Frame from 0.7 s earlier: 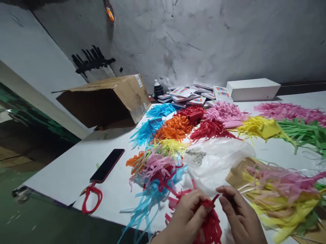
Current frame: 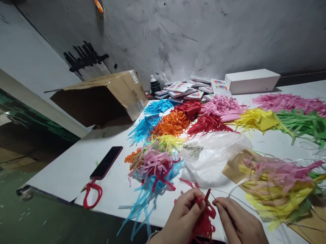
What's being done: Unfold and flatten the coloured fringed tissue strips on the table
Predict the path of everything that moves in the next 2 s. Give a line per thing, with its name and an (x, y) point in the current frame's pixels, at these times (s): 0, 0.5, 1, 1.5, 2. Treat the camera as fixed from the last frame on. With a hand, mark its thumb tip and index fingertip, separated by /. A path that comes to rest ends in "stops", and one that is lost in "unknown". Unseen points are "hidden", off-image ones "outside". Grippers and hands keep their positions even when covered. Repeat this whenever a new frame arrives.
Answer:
red fringed tissue tassel: (203, 219) (199, 221) (202, 219) (200, 215) (196, 212)
left hand: (205, 199)/(205, 207) (202, 199)/(208, 207) (204, 202)/(202, 208) (201, 202)/(201, 207) (200, 209)/(205, 210)
right hand: (220, 212)/(213, 207) (218, 214)/(211, 211) (220, 214)/(211, 210) (217, 212)/(210, 209) (212, 212)/(206, 198)

